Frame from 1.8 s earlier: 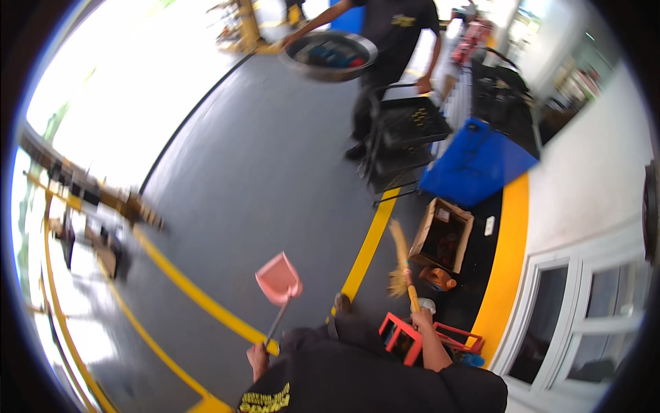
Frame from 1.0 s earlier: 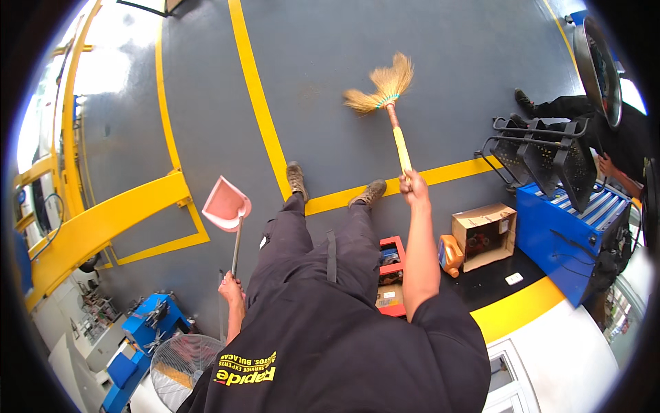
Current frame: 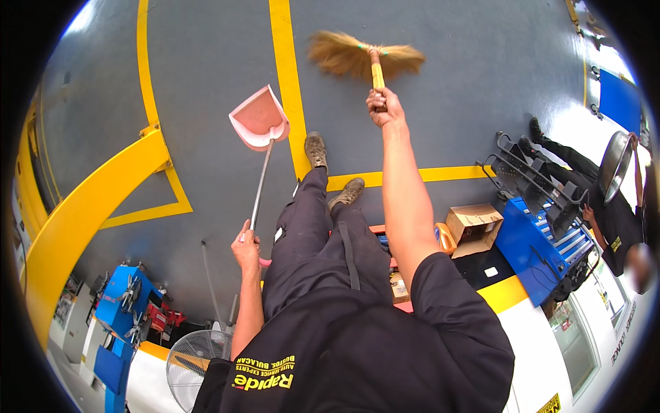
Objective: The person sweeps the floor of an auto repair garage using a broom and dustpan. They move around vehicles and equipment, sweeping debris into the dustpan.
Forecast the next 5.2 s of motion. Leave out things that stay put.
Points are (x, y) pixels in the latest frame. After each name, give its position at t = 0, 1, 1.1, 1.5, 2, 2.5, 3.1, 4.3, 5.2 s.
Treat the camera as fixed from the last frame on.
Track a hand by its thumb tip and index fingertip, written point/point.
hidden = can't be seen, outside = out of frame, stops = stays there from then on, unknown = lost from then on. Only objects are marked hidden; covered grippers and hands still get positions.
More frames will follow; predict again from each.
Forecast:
straw broom with yellow handle: (373, 57) (256, 32) (281, 21) outside (388, 89) outside hidden hidden hidden
pink long-handled dustpan: (264, 126) (143, 115) (154, 100) outside outside outside outside (112, 17) hidden
left hand: (251, 231)/(247, 220) (156, 226)/(163, 225) (155, 219)/(161, 218) (156, 106)/(163, 105) (173, 8)/(179, 12) outside outside (86, 55)/(84, 56) unknown
right hand: (374, 87)/(375, 90) (275, 68)/(278, 66) (299, 56)/(302, 55) (399, 18)/(398, 18) (371, 205)/(375, 198) outside outside outside unknown

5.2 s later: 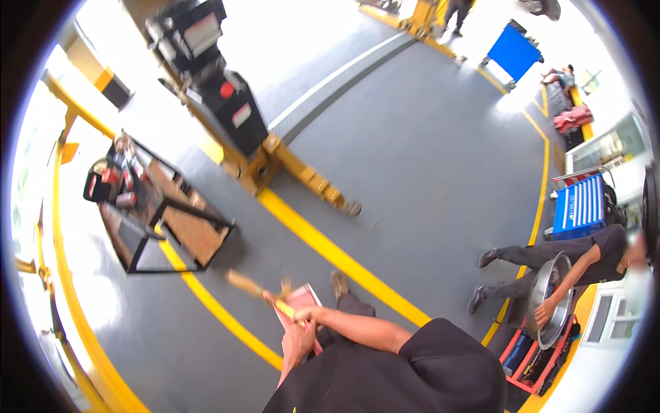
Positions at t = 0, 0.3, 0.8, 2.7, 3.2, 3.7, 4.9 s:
straw broom with yellow handle: (267, 296) (263, 262) (293, 266) (308, 268) (311, 270) (305, 269) (238, 230)
pink long-handled dustpan: (300, 303) (304, 284) (287, 289) (302, 293) (303, 292) (298, 296) (223, 314)
left hand: (311, 319)/(302, 330) (295, 288)/(289, 286) unknown
right hand: (290, 325)/(293, 324) (291, 299)/(292, 296) (304, 308)/(304, 309) (315, 310)/(316, 311) (318, 313)/(316, 313) (320, 312)/(316, 307) (257, 258)/(257, 259)

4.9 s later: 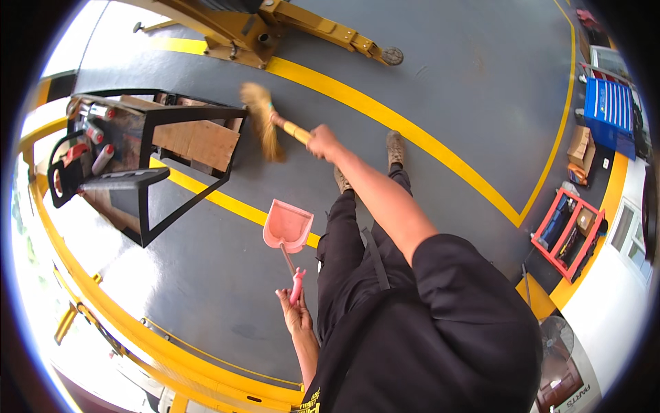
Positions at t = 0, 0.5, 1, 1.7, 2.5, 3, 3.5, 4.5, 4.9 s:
straw broom with yellow handle: (273, 118) (419, 91) (464, 84) (486, 174) outside (556, 101) (532, 50) (559, 80) (540, 21)
pink long-handled dustpan: (287, 232) (322, 207) (393, 122) (400, 91) (422, 33) (481, 8) (515, 30) (511, 31) (526, 24)
left hand: (273, 293)/(285, 291) (278, 259)/(282, 254) (354, 188)/(344, 182) (381, 120)/(367, 138) (404, 24)/(399, 41) (489, 6)/(479, 8) (532, 25)/(522, 20) (510, 28)/(504, 28) (532, 26)/(527, 25)
right hand: (309, 145)/(310, 146) (444, 113)/(444, 114) (480, 187)/(486, 178) (478, 192)/(482, 196) (491, 24)/(492, 28) (569, 138)/(566, 138) (529, 60)/(530, 62) (558, 90)/(560, 92) (549, 43)/(548, 45)

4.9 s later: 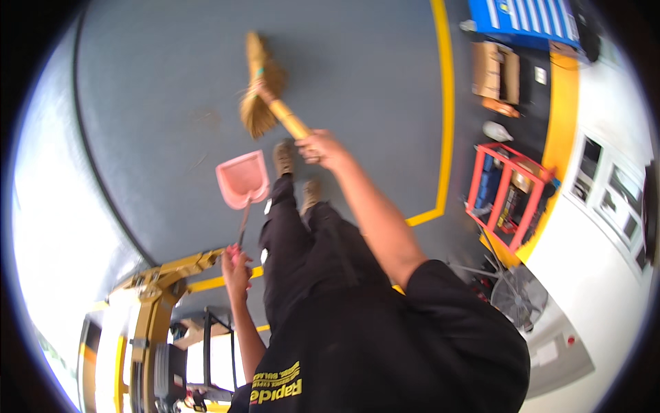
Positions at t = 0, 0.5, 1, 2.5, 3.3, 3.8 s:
straw broom with yellow handle: (264, 93) (479, 124) (459, 74) outside outside outside
pink long-handled dustpan: (244, 186) (304, 115) (394, 67) outside outside hidden
left hand: (243, 251)/(240, 247) (281, 189)/(279, 190) (383, 128)/(380, 134) (402, 26)/(403, 31) outside unknown
right hand: (302, 144)/(305, 141) (492, 195)/(492, 186) (450, 103)/(450, 103) (489, 11)/(491, 5) outside outside

